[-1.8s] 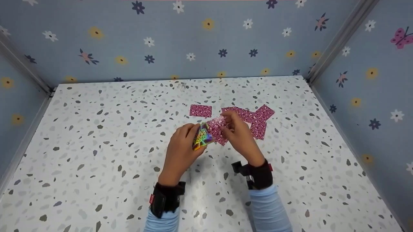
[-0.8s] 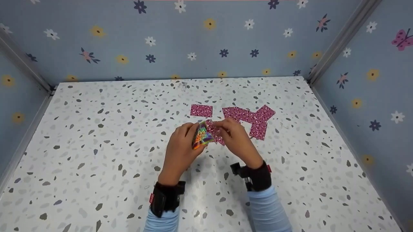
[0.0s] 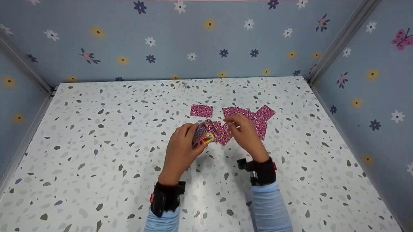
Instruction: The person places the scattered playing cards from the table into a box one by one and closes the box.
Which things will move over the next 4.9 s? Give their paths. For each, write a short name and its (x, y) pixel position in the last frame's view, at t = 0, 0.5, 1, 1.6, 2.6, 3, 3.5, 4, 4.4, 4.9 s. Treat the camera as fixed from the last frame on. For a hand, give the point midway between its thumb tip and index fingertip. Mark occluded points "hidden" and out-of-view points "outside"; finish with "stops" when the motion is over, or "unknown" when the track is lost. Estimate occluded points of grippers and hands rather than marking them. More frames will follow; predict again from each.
pink patterned playing card: (259, 130) (259, 129) (259, 128) (249, 132) (247, 134) (246, 136) (244, 146) (240, 146) (244, 135) (232, 122)
right hand: (222, 120) (242, 117) (242, 127) (229, 135) (239, 130) (240, 132) (241, 138) (241, 140) (242, 122) (237, 111)

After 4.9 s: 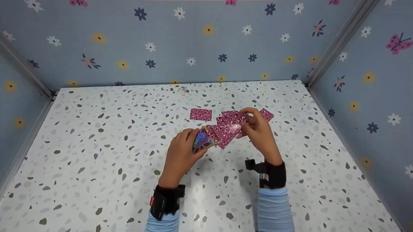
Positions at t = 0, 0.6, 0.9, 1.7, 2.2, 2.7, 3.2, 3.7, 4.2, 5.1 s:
pink patterned playing card: (231, 125) (223, 127) (221, 129) (218, 131) (215, 132) (212, 134) (210, 134) hidden hidden hidden
right hand: (236, 114) (225, 118) (223, 120) (217, 123) (213, 125) (210, 126) (208, 133) (220, 125) (221, 128) (221, 140)

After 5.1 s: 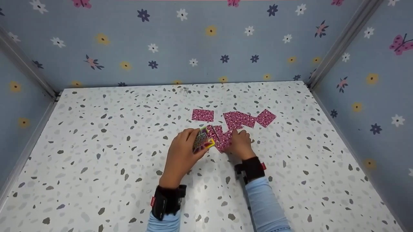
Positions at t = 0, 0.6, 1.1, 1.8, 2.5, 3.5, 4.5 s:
pink patterned playing card: (225, 141) (224, 144) (223, 147) (228, 142) (231, 125) (223, 131) (220, 134)
right hand: (223, 141) (224, 141) (223, 143) (230, 133) (235, 116) (227, 121) (219, 124)

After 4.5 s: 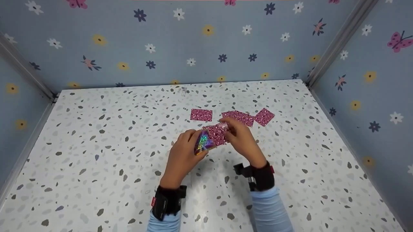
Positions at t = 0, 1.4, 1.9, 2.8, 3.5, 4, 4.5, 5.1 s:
holographic card box: (204, 142) (201, 140) (194, 138) stops
left hand: (201, 138) (197, 137) (190, 136) stops
right hand: (217, 124) (210, 123) (209, 128) (202, 133) (205, 136) (205, 137) (206, 136) (211, 138)

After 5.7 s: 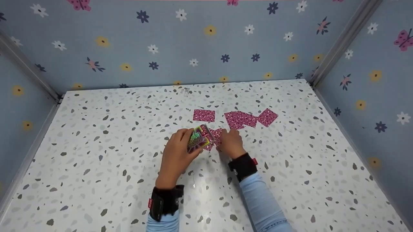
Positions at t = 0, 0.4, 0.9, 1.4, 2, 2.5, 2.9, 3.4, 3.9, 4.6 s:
pink patterned playing card: (217, 137) (217, 139) (217, 140) (218, 140) (224, 132) (223, 127) (221, 132) (220, 136) stops
right hand: (216, 139) (218, 139) (219, 140) (221, 138) (224, 126) (223, 118) (220, 124) stops

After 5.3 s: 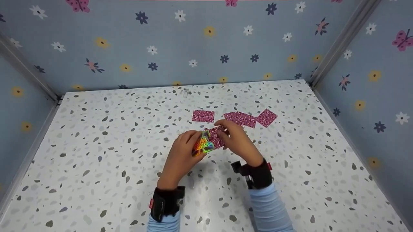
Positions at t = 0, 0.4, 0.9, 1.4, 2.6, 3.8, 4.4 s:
holographic card box: (203, 144) (202, 143) (202, 143) (187, 138) (190, 139) stops
pink patterned playing card: (207, 146) (207, 146) (207, 146) (207, 146) (204, 140) (210, 142) (218, 140)
left hand: (200, 139) (199, 139) (198, 139) (185, 135) (186, 136) stops
right hand: (211, 126) (215, 127) (208, 130) (211, 128) (208, 135) (213, 136) (221, 126)

